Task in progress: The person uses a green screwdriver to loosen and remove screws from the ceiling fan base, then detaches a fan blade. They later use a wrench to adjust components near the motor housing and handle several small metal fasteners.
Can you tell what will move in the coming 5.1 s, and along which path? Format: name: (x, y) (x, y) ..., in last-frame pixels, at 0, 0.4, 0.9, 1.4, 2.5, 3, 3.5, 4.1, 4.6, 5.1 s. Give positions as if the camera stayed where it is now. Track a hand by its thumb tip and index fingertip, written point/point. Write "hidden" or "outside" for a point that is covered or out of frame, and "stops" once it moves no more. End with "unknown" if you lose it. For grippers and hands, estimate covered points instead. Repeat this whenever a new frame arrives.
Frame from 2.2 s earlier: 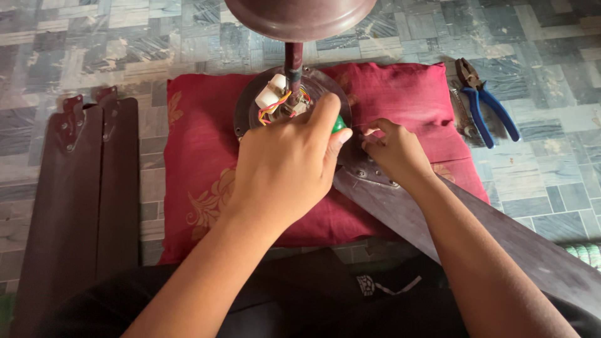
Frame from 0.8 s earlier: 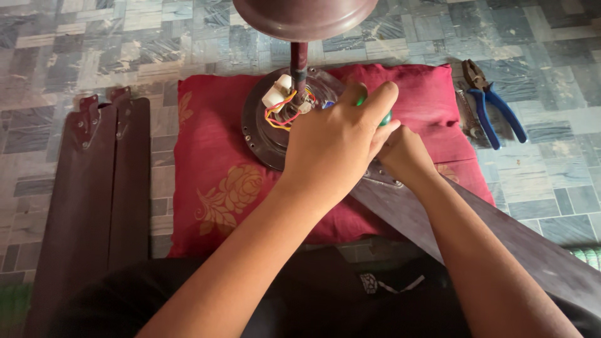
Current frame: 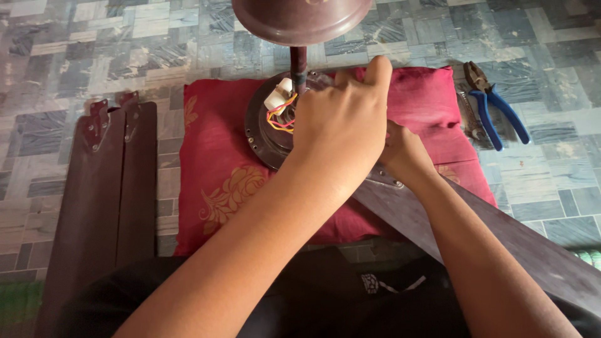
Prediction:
left hand: (367, 99)/(367, 80) (402, 115)/(346, 122) (367, 111)/(365, 45) (391, 101)/(358, 81) (387, 87)/(363, 98) (381, 112)/(370, 58) (380, 85)/(375, 86) (390, 126)/(398, 25) (385, 87)/(378, 92) (377, 108)/(387, 56)
right hand: (370, 148)/(374, 125) (371, 143)/(376, 128) (373, 140)/(374, 129) (369, 144)/(374, 126) (374, 146)/(378, 131) (383, 150)/(374, 133) (366, 143)/(371, 132) (374, 147)/(376, 135) (370, 144)/(375, 136) (368, 144)/(375, 132)

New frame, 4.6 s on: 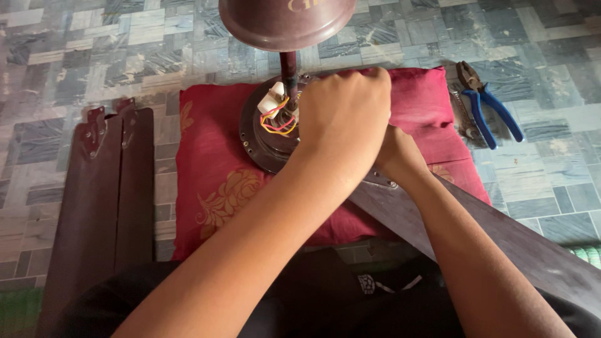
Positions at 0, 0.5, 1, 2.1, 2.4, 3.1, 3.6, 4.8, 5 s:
left hand: (376, 90)/(369, 95) (368, 111)/(376, 60) (375, 99)/(372, 93) (386, 109)/(338, 102) (377, 121)/(354, 73) (385, 124)/(335, 113) (356, 118)/(348, 103) (374, 126)/(340, 117) (376, 119)/(331, 101)

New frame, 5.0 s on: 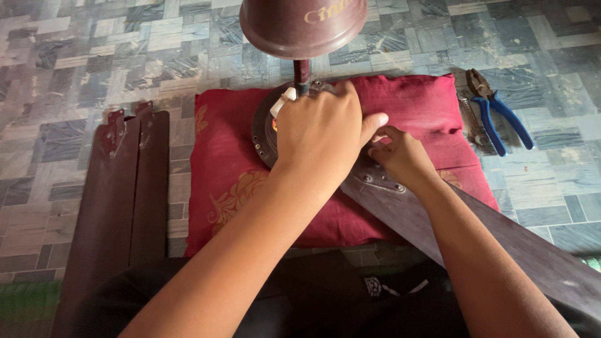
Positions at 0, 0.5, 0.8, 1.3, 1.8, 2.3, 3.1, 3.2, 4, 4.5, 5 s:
green screwdriver: hidden hidden hidden hidden (355, 134) hidden hidden hidden hidden hidden (339, 142)
left hand: (383, 120)/(339, 103) (374, 120)/(351, 109) (374, 120)/(336, 104) (369, 128)/(349, 105) (367, 139)/(349, 85) (362, 127)/(337, 111) (347, 133)/(349, 118) (363, 125)/(348, 116) (352, 130)/(354, 109) (330, 124)/(331, 127) (318, 138)/(325, 111)

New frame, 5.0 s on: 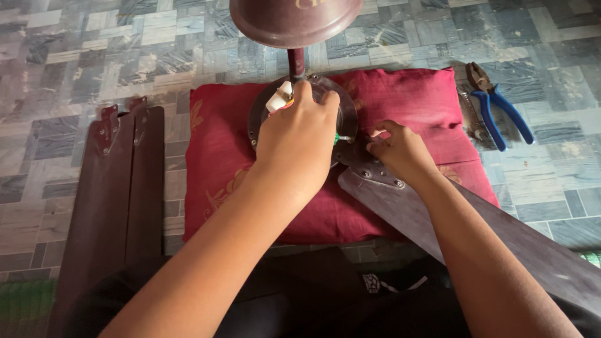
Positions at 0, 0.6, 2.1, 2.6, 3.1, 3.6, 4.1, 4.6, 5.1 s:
green screwdriver: (335, 139) hidden hidden hidden (325, 130) (295, 126) (301, 132) (307, 136) (317, 144)
left hand: (314, 135)/(321, 107) (363, 126)/(363, 119) (367, 115)/(334, 97) (360, 108)/(331, 100) (311, 132)/(312, 108) (275, 132)/(268, 115) (284, 135)/(278, 118) (293, 142)/(287, 121) (314, 156)/(306, 134)
right hand: (370, 148)/(376, 131) (370, 146)/(376, 134) (369, 151)/(376, 134) (357, 148)/(362, 128) (351, 143)/(353, 134) (386, 147)/(387, 134) (375, 151)/(380, 138) stops

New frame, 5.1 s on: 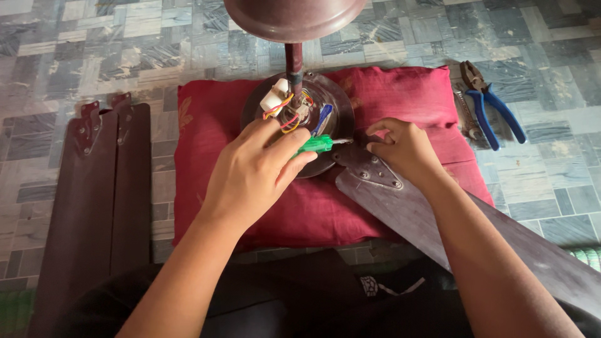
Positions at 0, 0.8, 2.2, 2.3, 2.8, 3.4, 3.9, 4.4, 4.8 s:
green screwdriver: (316, 145) (295, 126) (293, 127) (292, 127) (291, 127) (287, 127) (291, 125) (313, 121) (335, 144)
left hand: (312, 158)/(304, 134) (279, 124)/(269, 112) (276, 123)/(267, 114) (276, 122)/(267, 113) (275, 123)/(266, 113) (274, 123)/(265, 113) (271, 121)/(261, 114) (294, 146)/(289, 142) (329, 175)/(321, 159)
right hand: (370, 149)/(372, 134) (356, 146)/(356, 134) (388, 116)/(369, 118) (386, 122)/(371, 117) (352, 139)/(355, 130) (364, 133)/(364, 135) (397, 119)/(383, 121) (358, 125)/(344, 131) (342, 129)/(332, 142)

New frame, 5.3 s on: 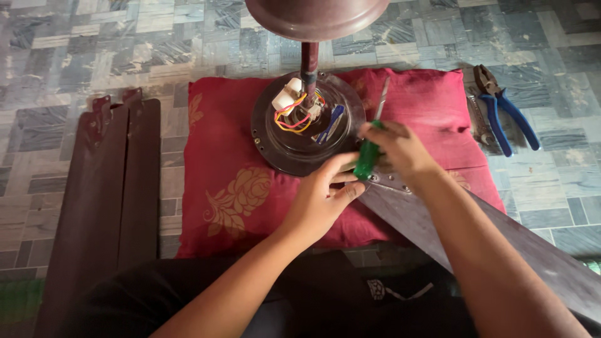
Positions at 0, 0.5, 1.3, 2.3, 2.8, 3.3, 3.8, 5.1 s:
green screwdriver: (375, 134) (401, 125) (417, 123) (403, 132) (403, 132) (403, 132) (403, 132) hidden
brown fan blade: (517, 246) (511, 252) (486, 249) (429, 241) (400, 230) (342, 205) (260, 174) (33, 140)
left hand: (363, 189)/(358, 159) (346, 202)/(338, 182) (357, 201)/(362, 191) (318, 173)/(314, 163) (332, 176)/(320, 165) (279, 160)/(274, 150) (167, 108)/(171, 102) (59, 75)/(35, 81)
right hand: (368, 128)/(363, 134) (403, 118)/(406, 133) (416, 119)/(412, 136) (374, 151)/(393, 158) (348, 141)/(370, 148) (310, 118)/(335, 122) (266, 95)/(302, 104) (113, 73)/(148, 103)

